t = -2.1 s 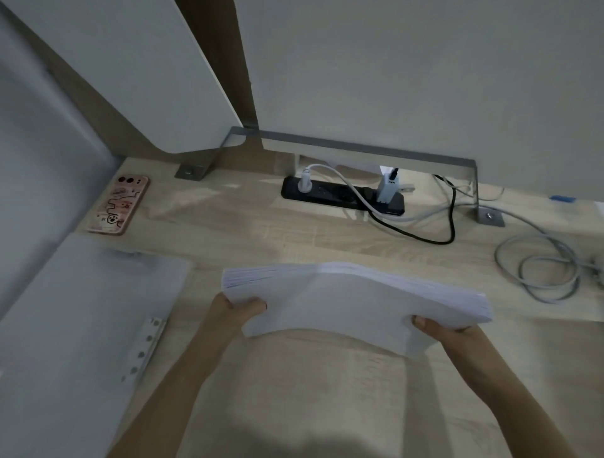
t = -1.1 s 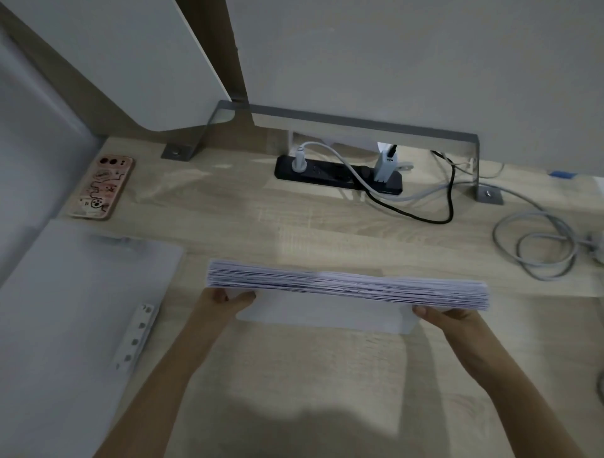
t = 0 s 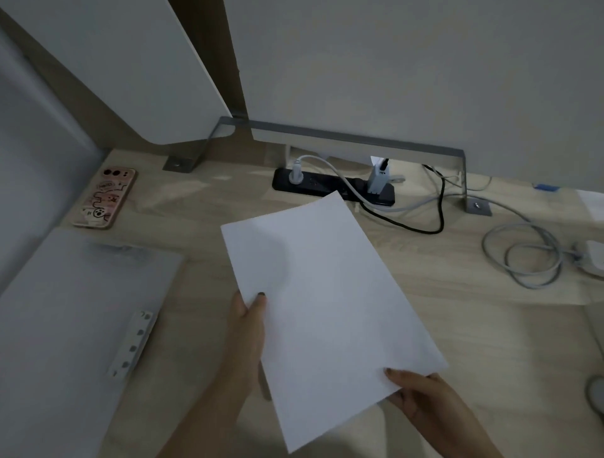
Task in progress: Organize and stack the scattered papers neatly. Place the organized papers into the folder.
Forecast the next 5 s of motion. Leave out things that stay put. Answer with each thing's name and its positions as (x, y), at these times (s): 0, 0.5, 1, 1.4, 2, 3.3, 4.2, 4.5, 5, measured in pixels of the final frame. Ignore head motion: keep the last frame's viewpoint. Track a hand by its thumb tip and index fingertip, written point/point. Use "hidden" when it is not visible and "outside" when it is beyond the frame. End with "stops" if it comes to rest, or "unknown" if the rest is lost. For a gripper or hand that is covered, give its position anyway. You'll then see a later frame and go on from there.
thick stack of white paper: (326, 312) (355, 292) (371, 300) (360, 304) (449, 360) (561, 425) (405, 358) stops
translucent plastic folder with metal clips: (71, 335) (71, 335) (71, 335) (71, 335) (71, 335) (71, 335) (73, 339) (80, 344) (238, 325)
left hand: (262, 293)/(263, 274) (291, 283)/(291, 260) (274, 305)/(266, 308) (274, 307)/(275, 302) (363, 320)/(357, 316) (447, 375)/(446, 367) (34, 365)/outside (25, 370)/outside (167, 362)/(151, 338)
right hand: (387, 380)/(374, 337) (407, 306)/(393, 285) (411, 322)/(412, 321) (397, 328)/(396, 325) (470, 358)/(464, 335) (575, 417)/(591, 392) (160, 376)/(164, 351) (133, 387)/(130, 372) (286, 376)/(275, 349)

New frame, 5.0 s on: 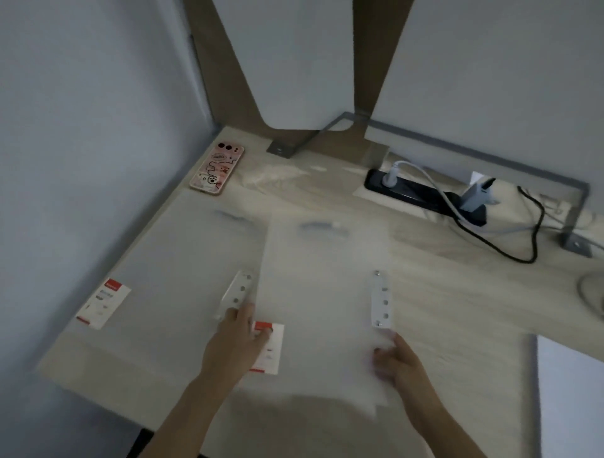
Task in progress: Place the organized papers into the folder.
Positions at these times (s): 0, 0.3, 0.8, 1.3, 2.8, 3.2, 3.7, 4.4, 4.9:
translucent plastic folder with metal clips: (323, 307) (403, 341) (460, 351) (419, 322) (389, 325) (391, 320) (385, 329) stops
left hand: (267, 323)/(252, 299) (350, 351)/(341, 314) (424, 373)/(397, 337) (434, 275)/(397, 269) (271, 265)/(266, 279) (285, 249)/(295, 262) (393, 318)/(384, 293) (395, 314)/(390, 285) (397, 312)/(390, 284)
right hand: (374, 364)/(366, 337) (455, 412)/(452, 398) (580, 425)/(553, 402) (384, 353)/(390, 309) (371, 362)/(401, 316) (376, 364)/(416, 322) (429, 324)/(444, 297) (447, 296)/(444, 260) (451, 291)/(446, 264)

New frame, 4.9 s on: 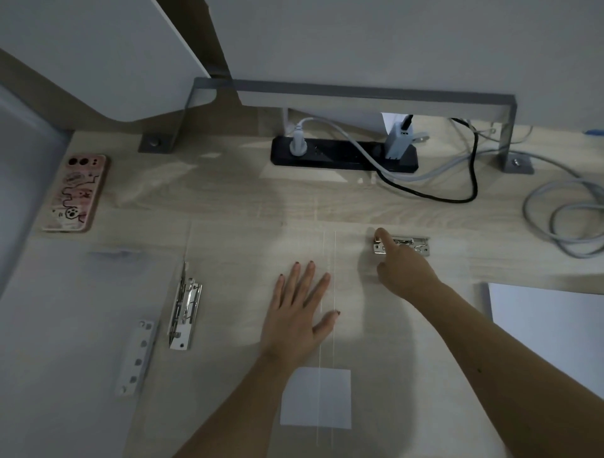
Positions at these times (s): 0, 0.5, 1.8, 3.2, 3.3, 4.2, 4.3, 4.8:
thick stack of white paper: (557, 340) (557, 340) (557, 340) (557, 340) (557, 340) outside outside outside
left hand: (333, 308)/(322, 274) (333, 309)/(323, 274) (331, 307)/(322, 273) (509, 386)/(534, 396) (515, 385)/(530, 391) (578, 408)/(557, 371) (578, 408)/(554, 371) (563, 404)/(551, 372)
right hand: (386, 264)/(377, 231) (391, 270)/(374, 236) (440, 279)/(445, 237) (537, 406)/(525, 358) (537, 406)/(525, 359) (580, 393)/(545, 372) (581, 392)/(545, 371) (572, 386)/(541, 373)

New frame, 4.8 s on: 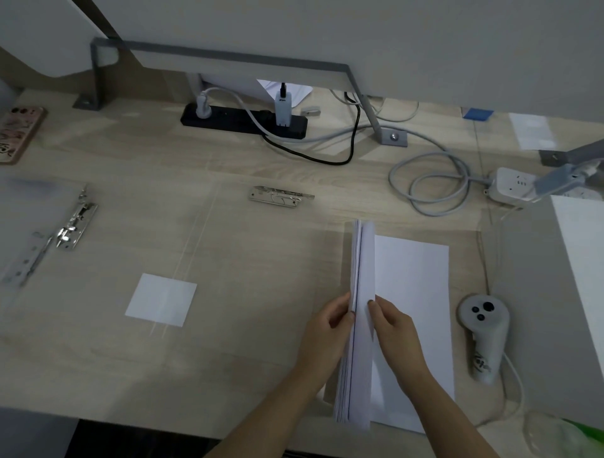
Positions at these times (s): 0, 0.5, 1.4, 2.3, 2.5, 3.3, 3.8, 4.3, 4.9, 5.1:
thick stack of white paper: (392, 329) (389, 329) (390, 329) (391, 307) stops
sheaf of white paper: hidden hidden hidden (388, 325) (380, 321) (243, 287) (234, 270) (243, 265) stops
left hand: (352, 312)/(354, 290) (348, 309)/(345, 287) (354, 307)/(347, 288) (340, 301)/(337, 288) (340, 296)/(350, 284) (205, 269)/(210, 256) (195, 242)/(189, 254) (202, 236)/(203, 242) (196, 234)/(198, 240) (197, 233)/(198, 240)
right hand: (369, 302)/(360, 298) (367, 303)/(366, 294) (352, 301)/(355, 293) (379, 308)/(371, 297) (414, 308)/(432, 297) (309, 284)/(301, 289) (298, 266)/(296, 261) (305, 262)/(305, 259) (305, 258)/(309, 255) (306, 258)/(310, 255)

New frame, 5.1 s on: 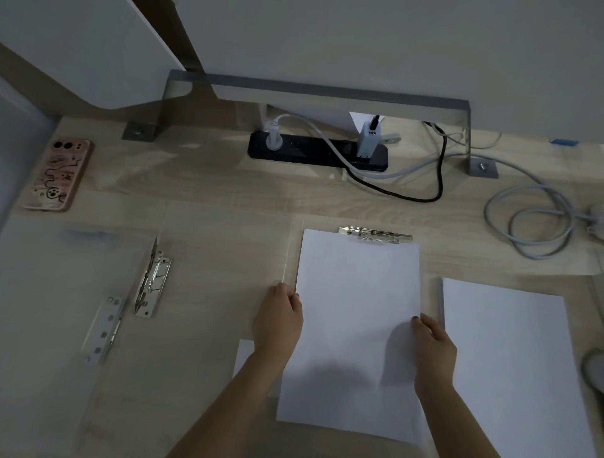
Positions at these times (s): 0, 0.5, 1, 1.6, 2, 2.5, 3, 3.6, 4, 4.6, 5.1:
thick stack of white paper: (514, 366) (514, 366) (514, 366) (514, 366) (514, 366) (514, 366) (514, 366) (514, 366) (524, 394) (541, 404) (544, 406)
left hand: (291, 290)/(290, 296) (299, 313)/(315, 279) (336, 315)/(313, 286) (335, 315)/(314, 280) (335, 316)/(314, 287) (340, 325)/(322, 268) (394, 370)/(388, 328) (458, 370)/(463, 368) (464, 369)/(465, 363) (505, 393)/(489, 361) (495, 390)/(480, 361)
right hand: (418, 318)/(415, 310) (419, 319)/(415, 311) (403, 255)/(402, 238) (362, 244)/(354, 213) (356, 257)/(345, 214) (393, 285)/(395, 250) (491, 378)/(478, 360) (490, 386)/(475, 357) (485, 380)/(474, 362) (506, 381)/(487, 368) (503, 380)/(483, 379)

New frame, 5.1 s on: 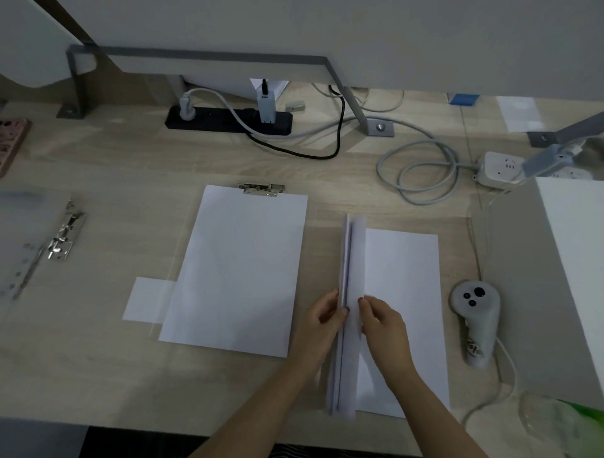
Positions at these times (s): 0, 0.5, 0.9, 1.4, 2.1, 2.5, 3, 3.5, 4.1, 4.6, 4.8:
thick stack of white paper: (389, 319) (371, 301) (371, 301) (371, 301) (371, 301) hidden hidden hidden hidden hidden hidden
sheaf of white paper: hidden (382, 316) (376, 310) (182, 272) (121, 253) (124, 248) (120, 244) (116, 247) (119, 248) (122, 250) (124, 250)
left hand: (344, 306)/(343, 287) (330, 295)/(332, 296) (315, 283)/(323, 298) (117, 258)/(121, 263) (23, 221)/(39, 209) (51, 215)/(65, 203) (53, 212)/(68, 199) (38, 204)/(34, 207) (31, 227)/(48, 246) (37, 224)/(40, 248) (45, 224)/(41, 251)
right hand: (360, 301)/(348, 303) (364, 302)/(348, 299) (413, 285)/(429, 274) (228, 253)/(221, 241) (147, 236)/(148, 232) (151, 238)/(146, 234) (148, 236)/(141, 233) (146, 237)/(139, 231) (149, 237)/(141, 233) (153, 238)/(145, 234) (156, 239)/(150, 233)

